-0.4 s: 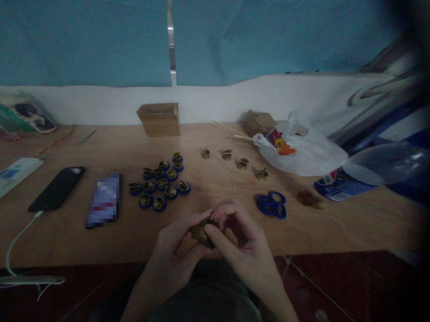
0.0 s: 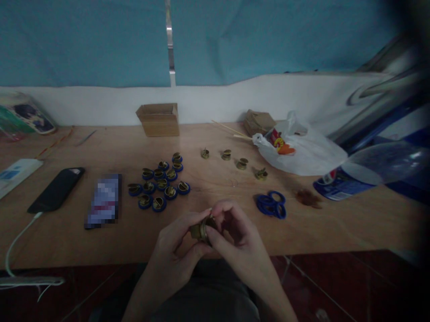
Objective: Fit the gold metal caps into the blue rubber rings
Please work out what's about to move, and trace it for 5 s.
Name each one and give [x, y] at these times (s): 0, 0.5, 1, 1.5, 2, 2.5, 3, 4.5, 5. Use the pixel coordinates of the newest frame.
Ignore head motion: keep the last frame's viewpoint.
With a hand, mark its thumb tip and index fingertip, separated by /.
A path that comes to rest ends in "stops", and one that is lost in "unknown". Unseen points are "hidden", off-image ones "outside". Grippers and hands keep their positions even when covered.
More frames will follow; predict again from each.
gold metal cap: [202, 230] [177, 219] [149, 217] stops
gold cap with blue ring: hidden [200, 225] [200, 225] [202, 226] [198, 224] [192, 222] [183, 210] [172, 205] [172, 205]
gold cap with blue ring: hidden [215, 221] [215, 221] [215, 221] [215, 221] [215, 221] [215, 221] [172, 219] [173, 221]
blue rubber ring: [267, 204] [267, 204] [267, 204] [272, 205] [273, 204] [273, 202] [274, 199] [242, 161] [244, 160]
gold metal cap: [241, 164] [241, 164] [241, 164] [241, 164] [241, 164] [241, 164] [241, 164] [243, 161] [235, 173]
left hand: [208, 242]/[211, 215] [177, 223]/[179, 213] [125, 221]/[121, 206] [201, 240]/[204, 218] [198, 230]/[199, 213] [194, 228]/[195, 215] [181, 217]/[187, 211] [189, 229]/[200, 234] [191, 237]/[204, 243]
right hand: [209, 226]/[214, 220] [237, 211]/[237, 217] [286, 210]/[287, 210] [263, 206]/[263, 200] [265, 204]/[266, 204] [266, 204]/[268, 202] [267, 205]/[272, 208] [246, 160]/[245, 159] [250, 155]/[248, 159]

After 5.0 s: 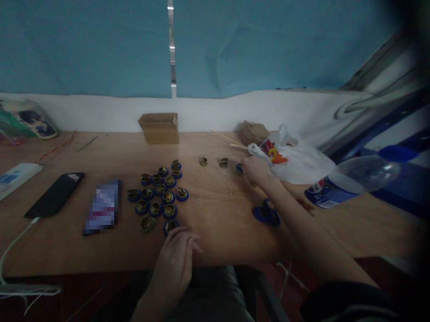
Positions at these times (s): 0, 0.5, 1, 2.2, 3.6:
blue rubber ring: [240, 168] [223, 198] [224, 220] stops
gold metal cap: [231, 180] [219, 198] [220, 219] stops
left hand: [189, 243]/[201, 249] [187, 234]/[204, 238] [195, 235]/[213, 244] [203, 237]/[221, 251] [208, 241]/[229, 243]
right hand: [246, 164]/[244, 167] [228, 194]/[226, 196] [230, 217]/[226, 217] stops

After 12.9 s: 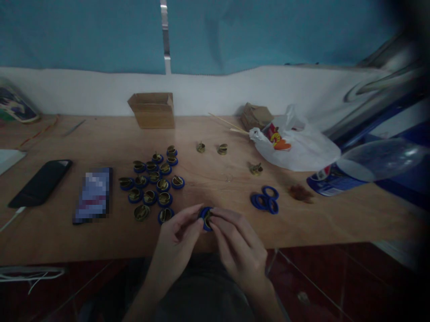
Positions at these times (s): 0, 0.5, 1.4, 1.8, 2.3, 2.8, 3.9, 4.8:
blue rubber ring: [208, 218] [206, 217] [205, 216] [209, 217] [209, 224] [209, 218] [202, 215] [200, 213]
gold metal cap: [208, 219] [207, 223] [207, 217] [212, 224] [209, 219] [208, 213] [202, 213] [200, 211]
left hand: [204, 219]/[206, 207] [199, 217]/[204, 209] [204, 224]/[203, 206] [205, 223]/[208, 211] [200, 213]/[208, 209] [206, 217]/[203, 204] [205, 225]/[198, 205] [203, 221]/[197, 204]
right hand: [218, 228]/[208, 220] [217, 223]/[211, 211] [219, 219]/[221, 203] [221, 219]/[220, 205] [218, 220]/[213, 212] [221, 204]/[216, 200] [226, 175]/[219, 176] [227, 183]/[222, 179]

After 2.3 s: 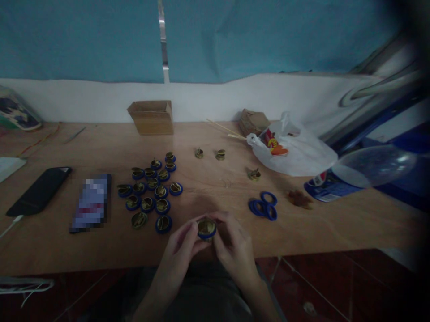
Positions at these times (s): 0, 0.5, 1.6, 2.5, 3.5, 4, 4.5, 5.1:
blue rubber ring: [206, 232] [206, 225] [199, 222] stops
gold metal cap: [206, 227] [206, 221] [199, 220] stops
left hand: [197, 221]/[206, 216] [203, 224]/[201, 211] [203, 233]/[195, 212] [200, 229]/[194, 211] [200, 229]/[193, 211] [200, 228]/[192, 209] [200, 229]/[191, 203] [200, 229]/[192, 204]
right hand: [215, 228]/[210, 219] [219, 211]/[214, 207] [224, 181]/[218, 182] [225, 189]/[220, 185] [221, 189]/[220, 182] [219, 190]/[222, 185] [219, 187]/[224, 185] [226, 177]/[229, 180]

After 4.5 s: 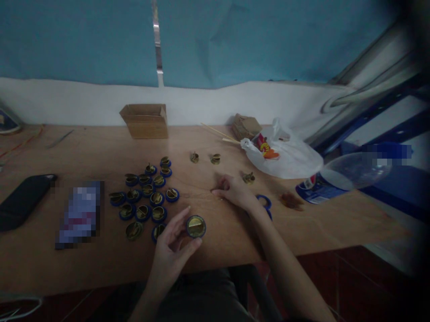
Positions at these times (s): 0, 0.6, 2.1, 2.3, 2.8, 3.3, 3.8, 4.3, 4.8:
blue rubber ring: [196, 228] [196, 227] [195, 232] [192, 236] [198, 242] [200, 244] [199, 249] [202, 250] [194, 247]
gold metal cap: [196, 226] [196, 225] [195, 230] [196, 235] [199, 241] [201, 243] [203, 247] [206, 249] [199, 245]
left hand: [199, 237]/[189, 210] [199, 237]/[189, 211] [201, 240]/[189, 221] [202, 245]/[192, 225] [207, 252]/[200, 227] [204, 252]/[203, 230] [203, 254]/[207, 232] [203, 256]/[209, 235] [197, 252]/[203, 228]
right hand: [215, 191]/[220, 189] [222, 182]/[224, 184] [224, 216]/[222, 220] [222, 222]/[217, 233] [210, 228]/[209, 240] [207, 244]/[211, 246] [206, 255]/[210, 254] [207, 255]/[210, 257] [200, 256]/[205, 257]

